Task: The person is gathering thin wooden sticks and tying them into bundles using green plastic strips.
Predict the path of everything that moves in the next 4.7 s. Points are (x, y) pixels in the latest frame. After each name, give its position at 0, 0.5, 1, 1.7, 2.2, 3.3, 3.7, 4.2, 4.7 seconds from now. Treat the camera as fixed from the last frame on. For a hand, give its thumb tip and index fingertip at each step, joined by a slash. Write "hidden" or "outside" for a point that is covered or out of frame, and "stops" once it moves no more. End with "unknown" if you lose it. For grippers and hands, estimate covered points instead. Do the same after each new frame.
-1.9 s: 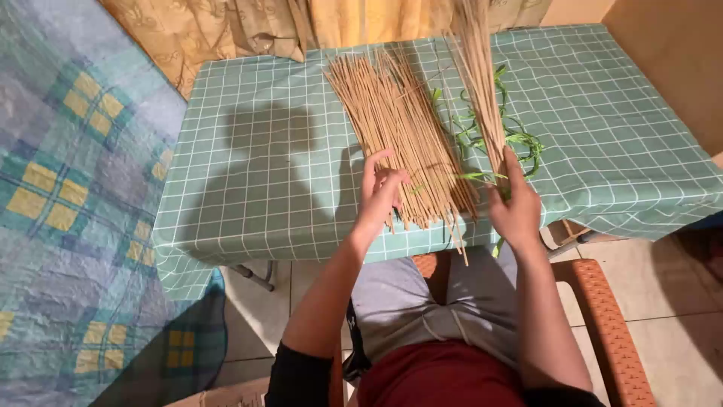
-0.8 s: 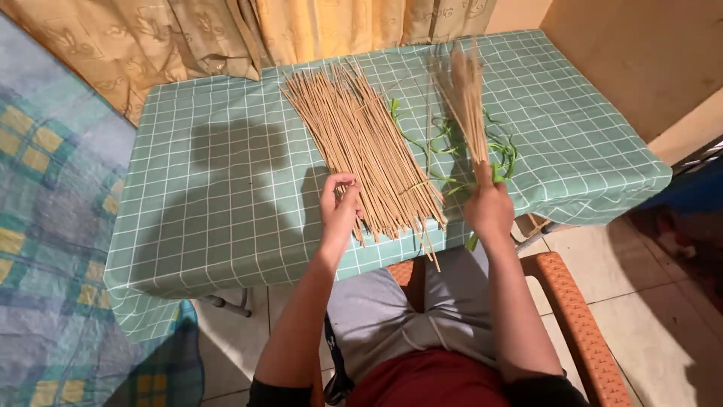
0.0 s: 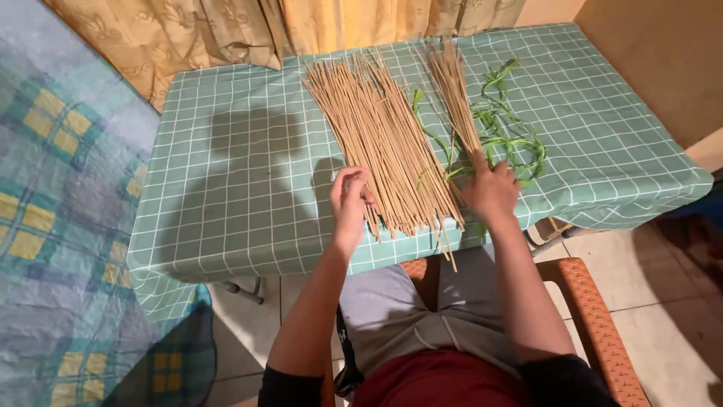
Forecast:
untied bunch of thin wooden sticks: hidden hidden hidden (386, 138) (379, 134) (378, 133) (365, 124) (377, 124) (365, 134)
left hand: (364, 176)/(365, 173) (357, 162)/(358, 165) (389, 158)/(395, 167) (404, 163)/(405, 167) (402, 173)/(399, 168) (398, 164)/(400, 156) (374, 158)/(377, 148) (380, 159)/(392, 149) (381, 157)/(394, 159)
right hand: (470, 182)/(477, 153) (398, 208)/(408, 205) (440, 192)/(439, 189) (422, 209)/(419, 224) (434, 206)/(434, 189) (417, 204)/(413, 197) (428, 209)/(431, 204) (465, 183)/(465, 191) (403, 217)/(406, 217)

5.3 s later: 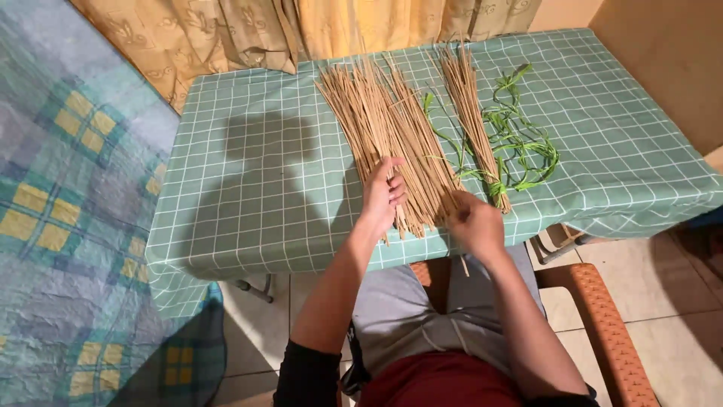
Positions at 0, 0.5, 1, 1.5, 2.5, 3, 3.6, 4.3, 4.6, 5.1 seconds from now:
untied bunch of thin wooden sticks: (378, 131) (381, 129) (376, 129) (385, 138) (347, 141) (392, 141) (366, 131) (391, 127) (365, 129) (376, 129)
left hand: (387, 157)/(401, 162) (393, 158)/(403, 163) (399, 163)/(401, 164) (410, 165)/(414, 170) (363, 152)/(379, 174) (394, 165)/(420, 187) (369, 162)/(394, 159) (398, 161)/(415, 175) (381, 160)/(396, 171) (406, 157)/(390, 163)
right hand: (448, 218)/(449, 202) (455, 205)/(452, 192) (460, 204)/(455, 189) (465, 207)/(452, 190) (428, 213)/(421, 205) (457, 199)/(438, 191) (441, 199)/(444, 200) (412, 217)/(409, 218) (421, 206)/(424, 200) (408, 222)/(414, 198)

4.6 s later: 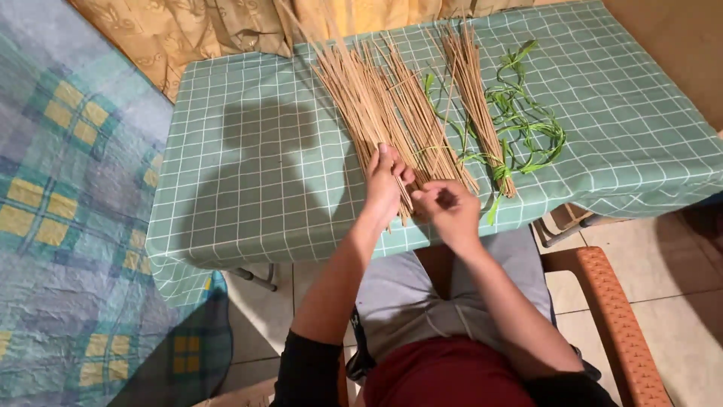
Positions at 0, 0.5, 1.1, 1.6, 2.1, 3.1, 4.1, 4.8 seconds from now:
untied bunch of thin wooden sticks: (364, 113) (375, 113) (377, 131) (363, 114) (360, 114) (350, 113) (365, 113) (373, 111)
left hand: (381, 145)/(396, 157) (406, 142)/(390, 148) (400, 150)/(418, 179) (376, 148)/(397, 161) (375, 149)/(396, 161) (386, 145)/(400, 167) (371, 150)/(398, 172) (390, 148)/(411, 164)
right hand: (422, 192)/(426, 186) (410, 208)/(416, 183) (466, 191)/(467, 186) (444, 196)/(456, 181) (477, 176)/(476, 162) (414, 206)/(409, 201) (453, 197)/(461, 190) (446, 190)/(443, 198)

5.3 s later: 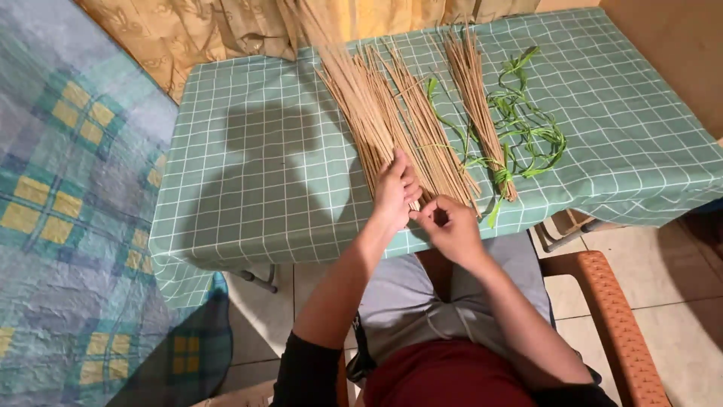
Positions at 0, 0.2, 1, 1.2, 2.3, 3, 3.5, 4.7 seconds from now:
untied bunch of thin wooden sticks: (366, 113) (371, 108) (377, 100) (377, 99) (378, 118) (336, 113) (341, 121) (431, 104)
left hand: (396, 146)/(406, 169) (376, 143)/(403, 166) (382, 148)/(406, 168) (382, 150)/(405, 170) (423, 152)/(416, 173) (362, 137)/(376, 172) (386, 142)/(384, 178) (441, 198)/(445, 194)
right hand: (415, 213)/(423, 216) (421, 236)/(429, 218) (439, 202)/(439, 188) (445, 193)/(439, 184) (430, 207)/(430, 195) (409, 227)/(408, 207) (426, 232)/(427, 222) (419, 138)/(459, 94)

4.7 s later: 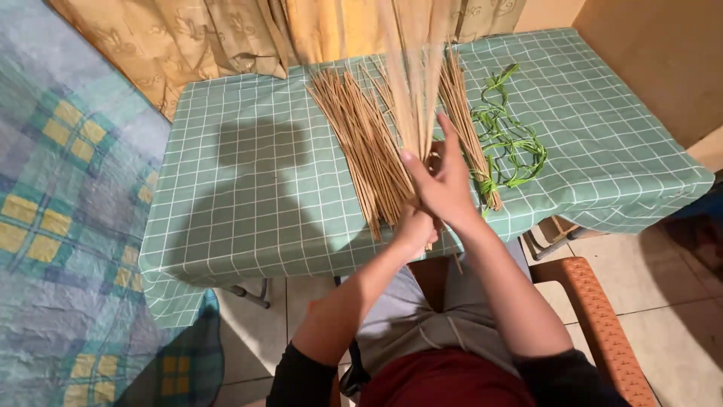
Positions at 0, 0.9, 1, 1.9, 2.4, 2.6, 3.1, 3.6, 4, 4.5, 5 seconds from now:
untied bunch of thin wooden sticks: (417, 119) (438, 105) (437, 112) (368, 117) stops
left hand: (430, 208)/(433, 204) (437, 194)/(440, 191) (436, 191)/(439, 189) (374, 163)/(389, 177) (357, 164)/(392, 177) (355, 162)/(392, 174) (394, 158)/(394, 176) (349, 162)/(382, 189) (358, 163)/(391, 191) stops
right hand: (406, 150)/(442, 109) (436, 110)/(419, 113) (435, 108)/(419, 110) (433, 216)/(435, 209) (458, 193)/(455, 168) (463, 189)/(466, 165) (402, 223)/(393, 209) (387, 239)/(407, 233) (399, 231)/(411, 230) (442, 209)/(446, 195) (444, 198)/(451, 179)

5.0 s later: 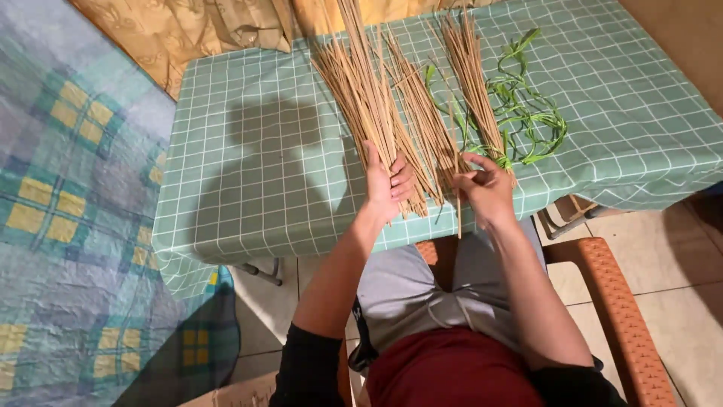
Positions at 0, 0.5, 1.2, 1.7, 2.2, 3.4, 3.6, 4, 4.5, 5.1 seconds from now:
untied bunch of thin wooden sticks: (373, 96) (388, 97) (358, 106) (360, 105) (359, 105) (362, 102) (360, 103) (360, 103) (360, 102) (380, 106)
left hand: (362, 140)/(394, 171) (394, 138)/(421, 167) (389, 139)/(403, 170) (389, 138)/(402, 166) (387, 136)/(397, 166) (402, 142)/(396, 163) (401, 141)/(396, 162) (399, 141)/(394, 163) (402, 141)/(396, 163) (402, 135)/(409, 160)
right hand: (455, 177)/(463, 156) (430, 182)/(436, 169) (419, 224)/(418, 217) (425, 210)/(426, 208) (445, 186)/(439, 185) (462, 181)/(465, 186) (455, 182)/(464, 184) (469, 180)/(468, 182) (493, 157)/(489, 158) (484, 190)/(488, 190)

